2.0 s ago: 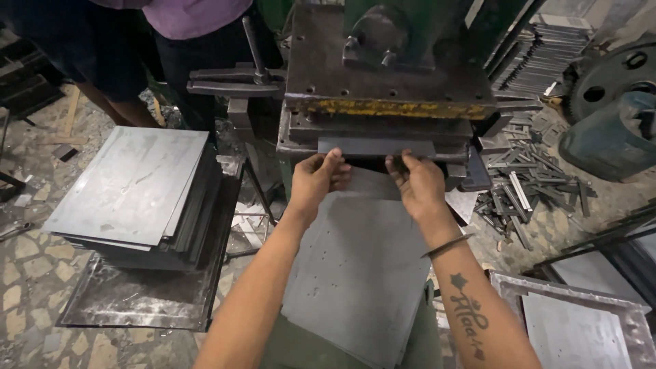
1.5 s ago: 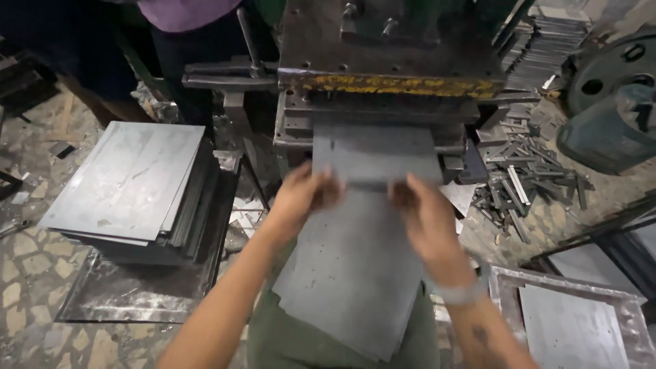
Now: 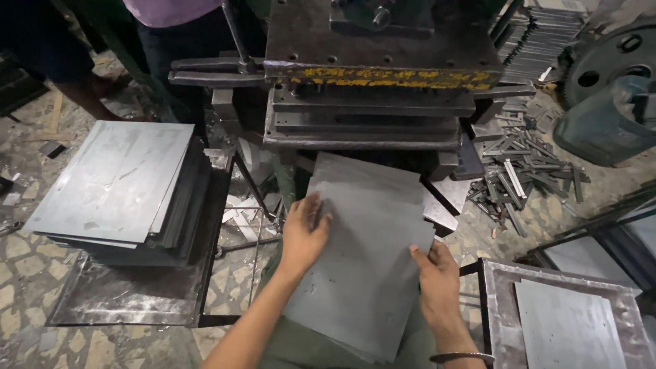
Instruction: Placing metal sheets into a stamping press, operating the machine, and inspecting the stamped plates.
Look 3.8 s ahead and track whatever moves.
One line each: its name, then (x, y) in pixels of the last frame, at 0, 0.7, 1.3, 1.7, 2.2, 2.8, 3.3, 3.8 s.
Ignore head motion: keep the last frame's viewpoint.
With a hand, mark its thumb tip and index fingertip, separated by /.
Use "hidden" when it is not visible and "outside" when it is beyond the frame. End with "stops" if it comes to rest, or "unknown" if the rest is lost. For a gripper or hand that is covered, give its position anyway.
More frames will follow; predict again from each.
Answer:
stack of punched grey metal sheets: (359, 256) (359, 275) (360, 283) (382, 286) (366, 252) (372, 241) (375, 247) (368, 258)
left hand: (329, 218)/(319, 195) (345, 215)/(335, 191) (340, 229)/(338, 214) (333, 246)/(329, 231) (317, 261)/(286, 163) (309, 240)/(299, 224) (335, 255)/(314, 231) (324, 254)/(302, 243)
right hand: (416, 248)/(418, 238) (436, 258)/(435, 251) (427, 292)/(429, 275) (447, 289)/(461, 298) (407, 304)/(476, 227) (428, 247)/(438, 245) (403, 261)/(459, 208) (392, 270)/(469, 199)

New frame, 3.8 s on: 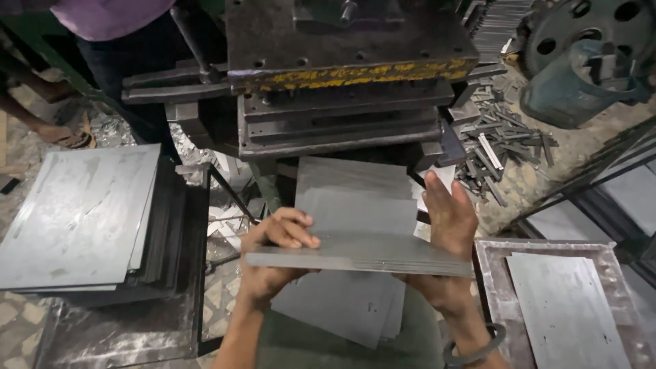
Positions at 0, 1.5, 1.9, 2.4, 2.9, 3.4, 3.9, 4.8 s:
stack of punched grey metal sheets: (361, 258) (370, 233) (358, 230) (343, 233) (332, 221) (330, 230) (348, 264) (351, 292)
left hand: (316, 260)/(292, 252) (323, 238)/(308, 225) (319, 230)/(302, 213) (301, 212)/(300, 209) (297, 202)/(298, 198) (303, 215)/(301, 204) (313, 264)/(301, 258) (317, 292)/(314, 286)
right hand: (386, 267)/(454, 186) (400, 247)/(482, 190) (402, 248)/(413, 229) (410, 237)/(412, 221) (405, 229)/(407, 213) (399, 235)/(400, 216) (402, 271)/(403, 259) (550, 322)/(588, 340)

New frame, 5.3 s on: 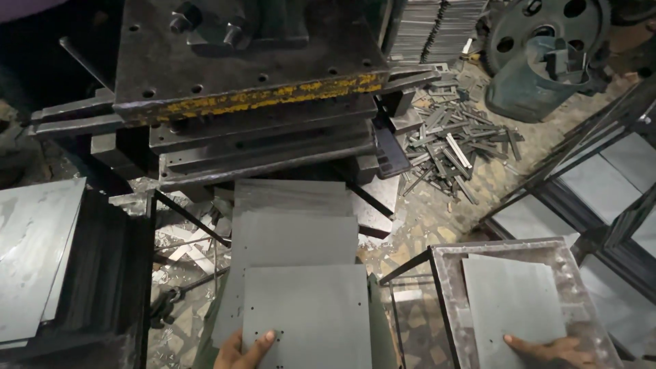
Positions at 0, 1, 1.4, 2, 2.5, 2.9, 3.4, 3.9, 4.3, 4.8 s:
stack of punched grey metal sheets: (305, 320) (274, 330) (252, 328) (302, 339) (296, 339) (305, 330) (263, 308) (290, 270) (464, 319) (474, 314)
few punched grey metal sheets: (516, 318) (372, 325) (331, 323) (302, 336) (294, 338) (296, 342) (252, 320) (288, 272) (466, 319) (477, 314)
left hand: (269, 336)/(264, 329) (252, 318)/(263, 329) (253, 323)/(265, 319) (264, 329)/(260, 329) (267, 339)/(262, 332) (229, 335)/(232, 304) (225, 294)/(198, 235) (268, 296)/(265, 293) (436, 285)/(437, 283) (431, 284)/(411, 260)
right hand: (508, 339)/(578, 345) (437, 364)/(440, 362) (396, 343)/(394, 332) (390, 319)/(390, 319) (345, 317)/(353, 304) (371, 303)/(376, 284) (323, 285)/(342, 234) (356, 291)/(355, 277) (513, 307)/(515, 317) (502, 320)/(540, 320)

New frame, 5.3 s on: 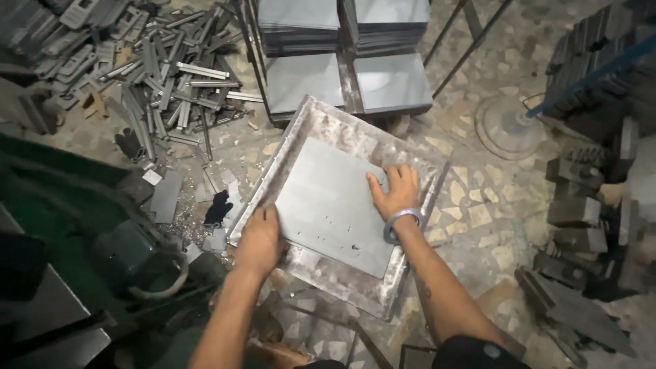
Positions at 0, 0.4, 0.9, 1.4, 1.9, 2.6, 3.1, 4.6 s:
stack of punched grey metal sheets: (336, 208) (340, 208) (352, 211) (353, 211) (360, 206) (361, 204) (349, 216) (349, 216)
few punched grey metal sheets: (336, 208) (340, 208) (352, 211) (353, 211) (360, 206) (361, 204) (349, 216) (349, 216)
left hand: (281, 239)/(273, 209) (288, 242)/(276, 216) (284, 230)/(284, 201) (301, 244)/(284, 216) (300, 226)/(289, 197) (298, 233)/(289, 198) outside outside
right hand: (369, 176)/(383, 170) (375, 178)/(389, 170) (386, 183)/(400, 176) (388, 183)/(403, 175) (411, 229)/(426, 219) (407, 246)/(420, 223) (305, 261)/(310, 232) outside/(237, 352)

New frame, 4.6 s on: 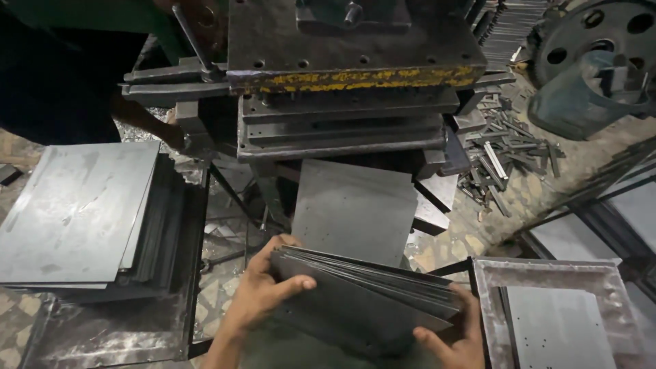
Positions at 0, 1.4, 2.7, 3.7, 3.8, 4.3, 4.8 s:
stack of punched grey metal sheets: (364, 299) (356, 242) (568, 342) (614, 337) (612, 339) (629, 340) (635, 343)
left hand: (313, 282)/(298, 260) (309, 252)/(300, 233) (482, 298)/(460, 290) (482, 301)/(507, 268) (486, 308)/(488, 269) (484, 326)/(489, 316) outside
right hand: (416, 327)/(450, 289) (390, 246)/(420, 209) (553, 355)/(587, 366) (550, 355)/outside (549, 351)/(575, 365) (548, 307)/(565, 318) outside

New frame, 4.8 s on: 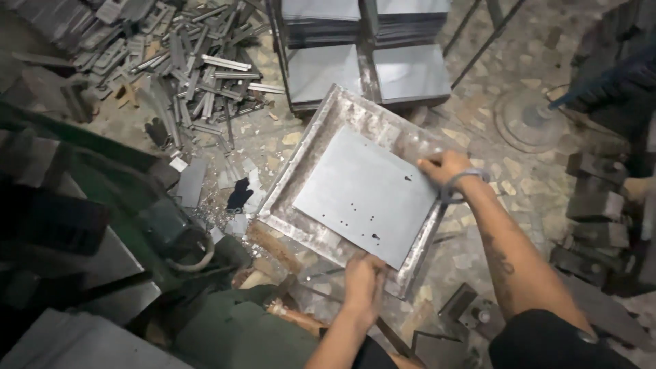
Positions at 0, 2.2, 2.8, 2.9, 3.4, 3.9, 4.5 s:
stack of punched grey metal sheets: (369, 197) (349, 219) outside outside outside outside hidden
punched grey metal sheet: (82, 346) (82, 346) (82, 346) outside (188, 353) (189, 363) (188, 339)
left hand: (382, 261)/(382, 248) (427, 282)/(394, 256) outside outside outside outside outside
right hand: (417, 162)/(426, 162) (401, 177)/(420, 166) (336, 225)/(349, 195) (300, 255)/(303, 230) (193, 317)/(205, 304) (155, 337)/(179, 320) (222, 286)/(232, 259)

